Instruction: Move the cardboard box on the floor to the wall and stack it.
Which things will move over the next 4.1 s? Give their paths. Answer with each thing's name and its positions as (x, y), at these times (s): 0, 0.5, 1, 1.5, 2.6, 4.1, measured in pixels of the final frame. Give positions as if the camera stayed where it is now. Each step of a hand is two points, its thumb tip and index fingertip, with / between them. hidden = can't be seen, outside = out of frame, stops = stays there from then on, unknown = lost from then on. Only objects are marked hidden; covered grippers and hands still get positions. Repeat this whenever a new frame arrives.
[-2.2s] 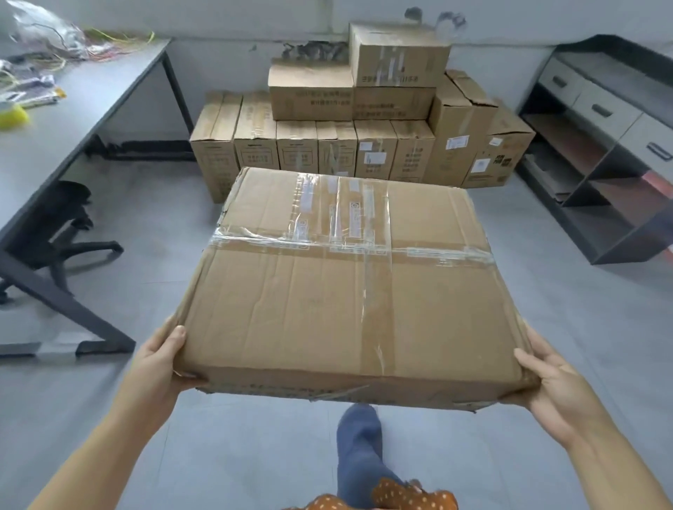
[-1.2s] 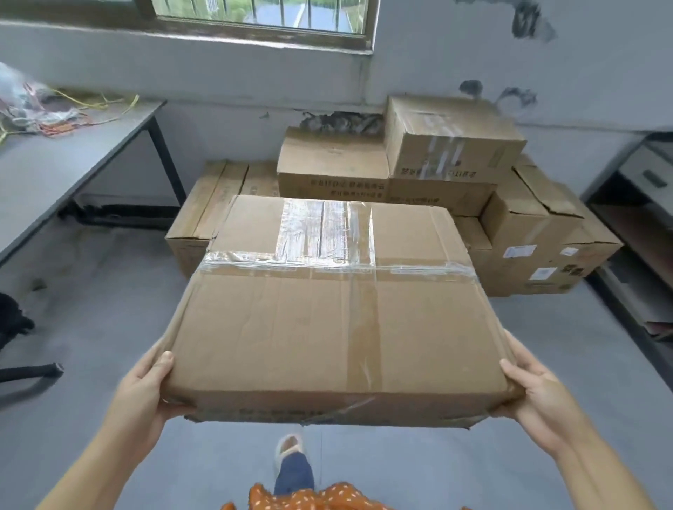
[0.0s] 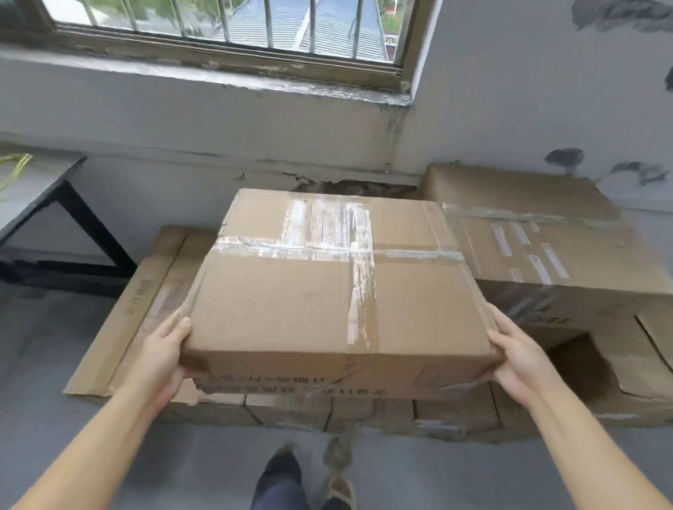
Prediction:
cardboard box with crossed tape: (339, 289) (335, 273) (338, 230) (342, 218) (350, 205) hidden
left hand: (187, 317)/(192, 297) (213, 312)/(216, 306) (204, 261)/(208, 258) (234, 244)/(226, 251) (270, 306)/(270, 293) outside
right hand: (486, 327)/(475, 296) (463, 340)/(462, 341) (482, 297)/(470, 288) (426, 280)/(434, 297) (418, 349)/(427, 327) unknown

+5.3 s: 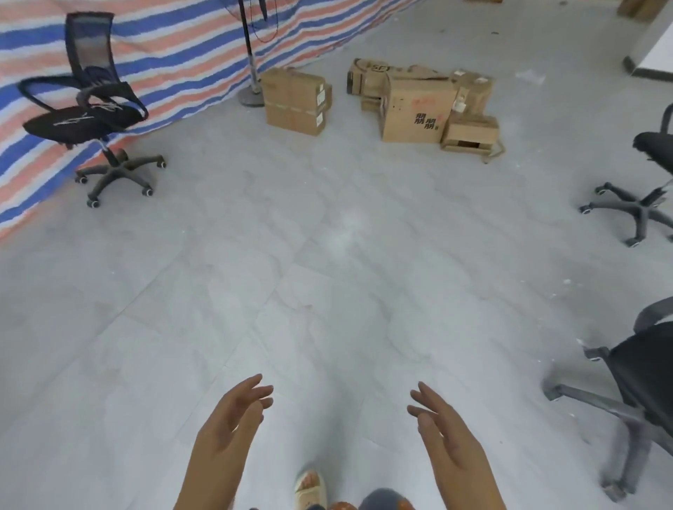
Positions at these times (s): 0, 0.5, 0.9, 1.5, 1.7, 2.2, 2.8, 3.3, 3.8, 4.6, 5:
cardboard box with green logo: (293, 102) (293, 102) (293, 102) (293, 102) (293, 102) (293, 102) (293, 102) (293, 102) (293, 102) (292, 107) (289, 89)
left hand: (266, 402)/(272, 380) (354, 221)/(355, 211) (359, 171)/(369, 156) (332, 84)/(334, 80) (328, 83)/(331, 78) (347, 29)/(345, 33) (307, 25)/(309, 20) (287, 14)/(289, 12) (284, 5)/(286, 2) unknown
right hand: (416, 416)/(406, 386) (453, 234)/(449, 205) (440, 172)/(436, 145) (386, 78)/(385, 79) (383, 70)/(383, 76) (388, 48)/(384, 42) (345, 14)/(346, 20) (327, 10)/(327, 14) (330, 10)/(328, 11) (324, 83)/(321, 86) (318, 65)/(316, 64)

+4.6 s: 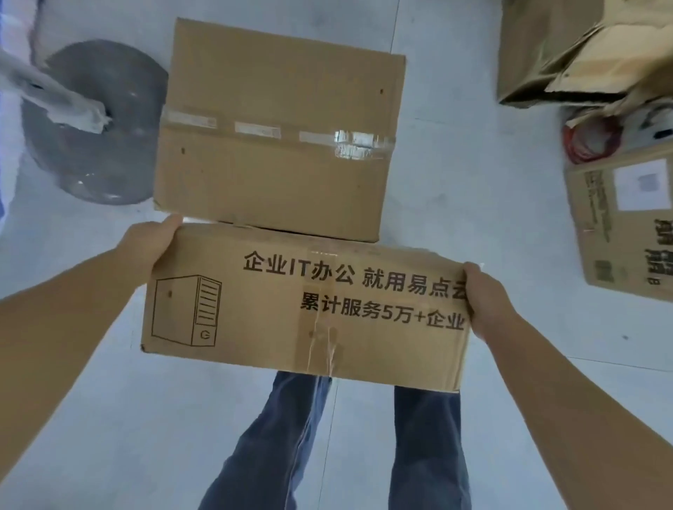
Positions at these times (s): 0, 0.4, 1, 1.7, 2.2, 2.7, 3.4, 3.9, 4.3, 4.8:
cardboard box with green logo: (308, 308) (308, 367) outside hidden hidden hidden hidden outside hidden hidden
right hand: (462, 268)/(446, 286) (500, 349)/(494, 365) unknown

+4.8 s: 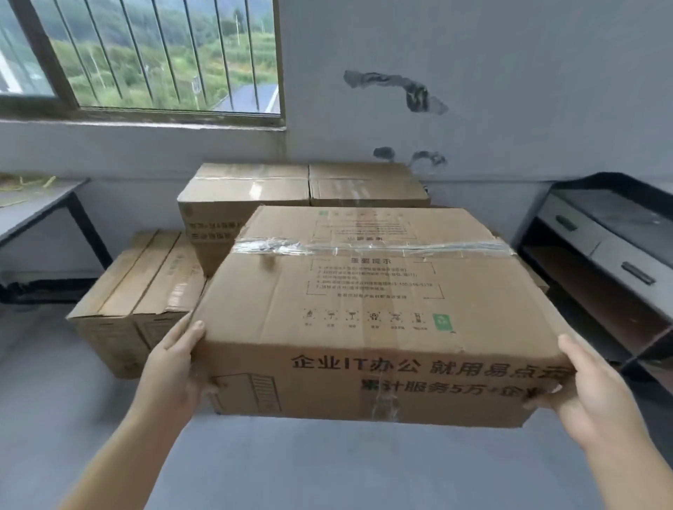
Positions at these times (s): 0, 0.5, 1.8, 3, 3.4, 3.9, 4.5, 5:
cardboard box with green logo: (376, 313) (392, 171) (374, 144) (407, 148) hidden hidden hidden hidden
left hand: (200, 323)/(197, 308) (296, 171)/(287, 167) (321, 144)/(310, 144) (398, 212)/(406, 214) (424, 242)/(440, 246) (520, 434)/(549, 454) unknown
right hand: (555, 335)/(539, 330) (491, 170)/(484, 165) (436, 150)/(443, 156) (443, 234)/(460, 246) (446, 284)/(468, 312) outside unknown

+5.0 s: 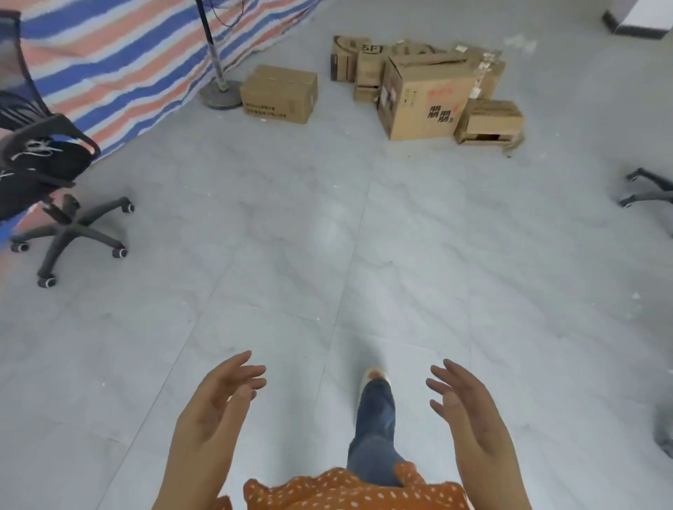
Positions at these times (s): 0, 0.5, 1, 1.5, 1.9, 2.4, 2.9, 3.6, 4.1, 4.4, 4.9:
cardboard box with single tape strip: (280, 94) (280, 94) (280, 94) (280, 94) (280, 94) (280, 94) (280, 94) (282, 91) (280, 72) (269, 47) (242, 14)
left hand: (249, 389)/(261, 358) (313, 184)/(315, 168) (260, 60)/(266, 45) (245, 18)/(249, 3) outside outside outside (245, 84)/(242, 89) (243, 58)/(244, 62) (231, 29)/(232, 34) outside
right hand: (445, 387)/(442, 360) (431, 158)/(429, 149) (353, 42)/(354, 45) outside/(336, 1) outside outside outside (301, 93)/(306, 99) (312, 62)/(310, 62) (304, 33)/(304, 34) outside

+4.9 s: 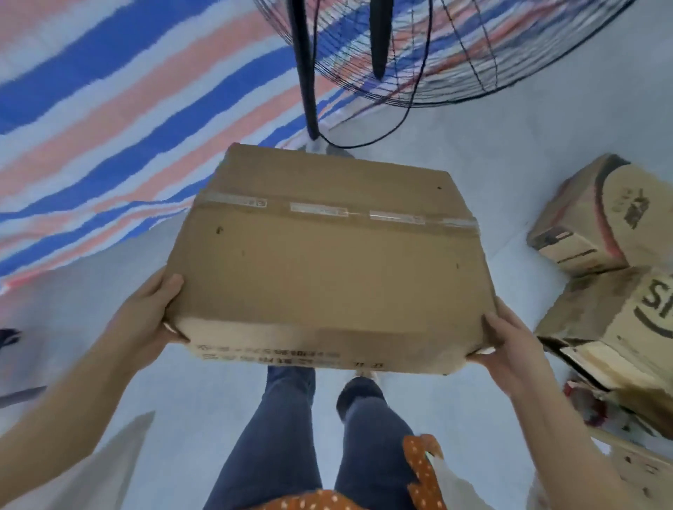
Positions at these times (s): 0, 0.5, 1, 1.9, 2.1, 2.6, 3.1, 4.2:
cardboard box with single tape strip: (331, 261) (166, 401) outside hidden hidden hidden hidden hidden
left hand: (183, 272)/(193, 259) outside unknown
right hand: (486, 316)/(480, 292) (359, 321)/(331, 294) outside unknown

